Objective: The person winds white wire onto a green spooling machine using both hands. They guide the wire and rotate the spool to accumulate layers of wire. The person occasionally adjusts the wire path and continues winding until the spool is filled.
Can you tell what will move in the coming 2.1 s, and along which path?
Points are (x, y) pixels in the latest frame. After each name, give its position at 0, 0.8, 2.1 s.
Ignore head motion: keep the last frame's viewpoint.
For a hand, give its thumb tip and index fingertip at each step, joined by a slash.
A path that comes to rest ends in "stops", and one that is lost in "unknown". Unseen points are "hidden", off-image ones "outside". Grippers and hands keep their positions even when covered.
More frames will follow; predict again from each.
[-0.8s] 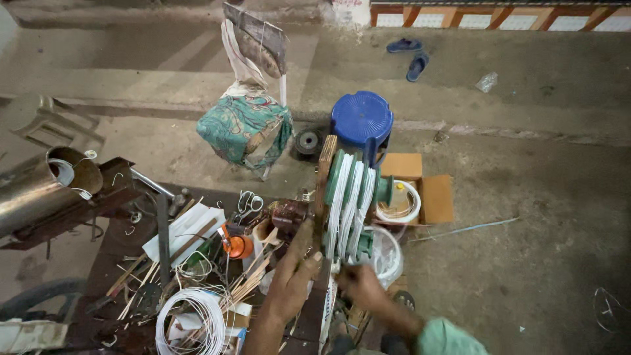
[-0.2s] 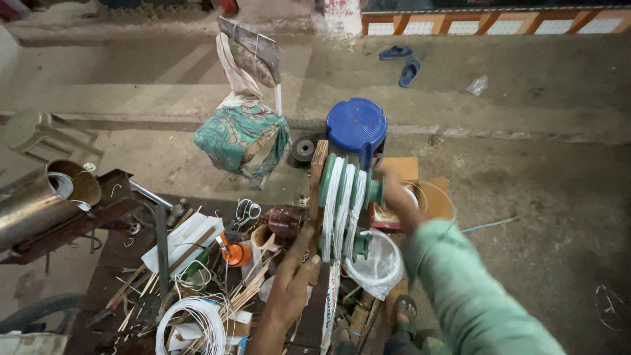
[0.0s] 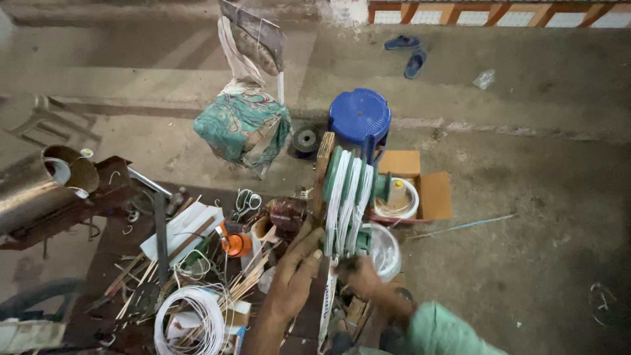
white wire: (348, 207) (349, 207) (309, 195)
left hand: (315, 254)/(318, 232) (313, 256)/(320, 234) (332, 215)/(302, 214)
right hand: (338, 256)/(342, 266) (338, 260)/(343, 246) (359, 182)/(358, 186)

